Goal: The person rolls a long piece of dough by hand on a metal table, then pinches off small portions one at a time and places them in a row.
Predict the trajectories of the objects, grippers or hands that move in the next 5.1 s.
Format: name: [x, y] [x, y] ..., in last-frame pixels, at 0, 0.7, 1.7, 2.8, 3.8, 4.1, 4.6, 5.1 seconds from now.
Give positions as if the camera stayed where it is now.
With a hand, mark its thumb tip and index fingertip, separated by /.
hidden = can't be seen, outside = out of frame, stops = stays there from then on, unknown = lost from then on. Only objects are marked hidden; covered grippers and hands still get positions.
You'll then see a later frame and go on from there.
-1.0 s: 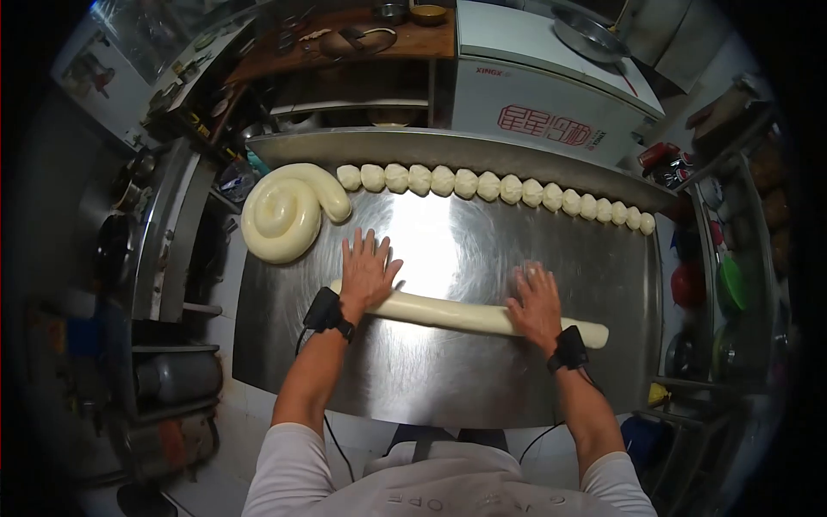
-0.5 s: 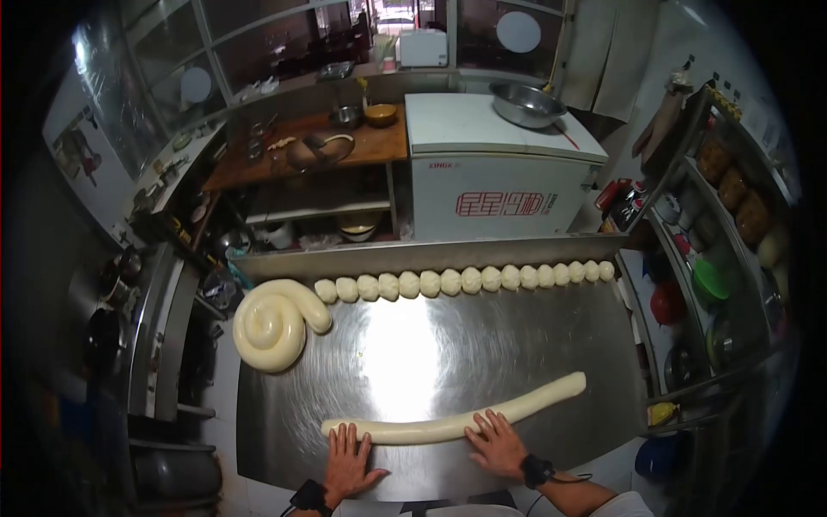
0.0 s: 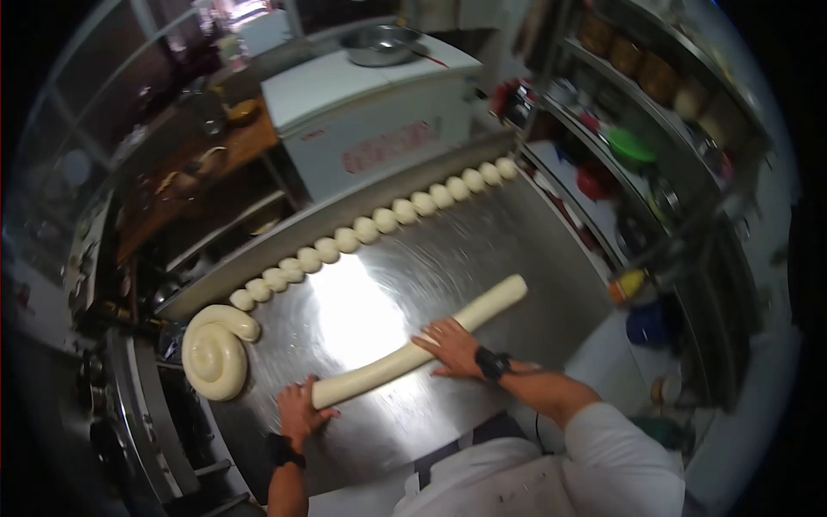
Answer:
long straight dough log: [419, 352] [421, 345] [433, 337] [429, 339] [424, 340] [427, 339] [432, 336] [424, 342]
small dough portion: hidden hidden hidden [512, 282] [529, 199] [512, 182] [521, 183] [521, 183]
left hand: [338, 414]/[311, 382] [457, 348]/[441, 311] [515, 302]/[502, 277] [508, 299]/[496, 298] [505, 303]/[499, 302] [505, 304]/[500, 303] [510, 319]/[495, 291] [508, 317]/[492, 283]
right hand: [433, 373]/[413, 337] [522, 275]/[518, 272] [497, 289]/[492, 288] [504, 284]/[503, 284] [525, 208]/[526, 191] [509, 190]/[514, 177] [527, 257]/[525, 254] [492, 295]/[488, 302]

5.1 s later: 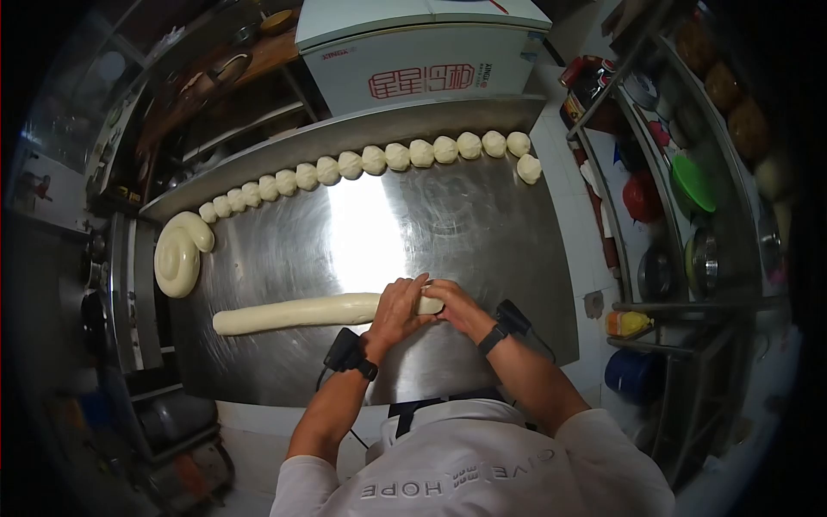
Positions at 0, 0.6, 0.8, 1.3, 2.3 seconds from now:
small dough portion: hidden hidden [434, 296] [436, 351] [506, 168]
left hand: [433, 318]/[427, 275] [421, 309]/[416, 296] [424, 305]/[416, 299] [426, 292]/[414, 290] [414, 320]/[408, 290]
right hand: [422, 287]/[418, 292] [418, 292]/[418, 288] [420, 292]/[420, 288] [433, 305]/[430, 300] [475, 252]/[486, 244]

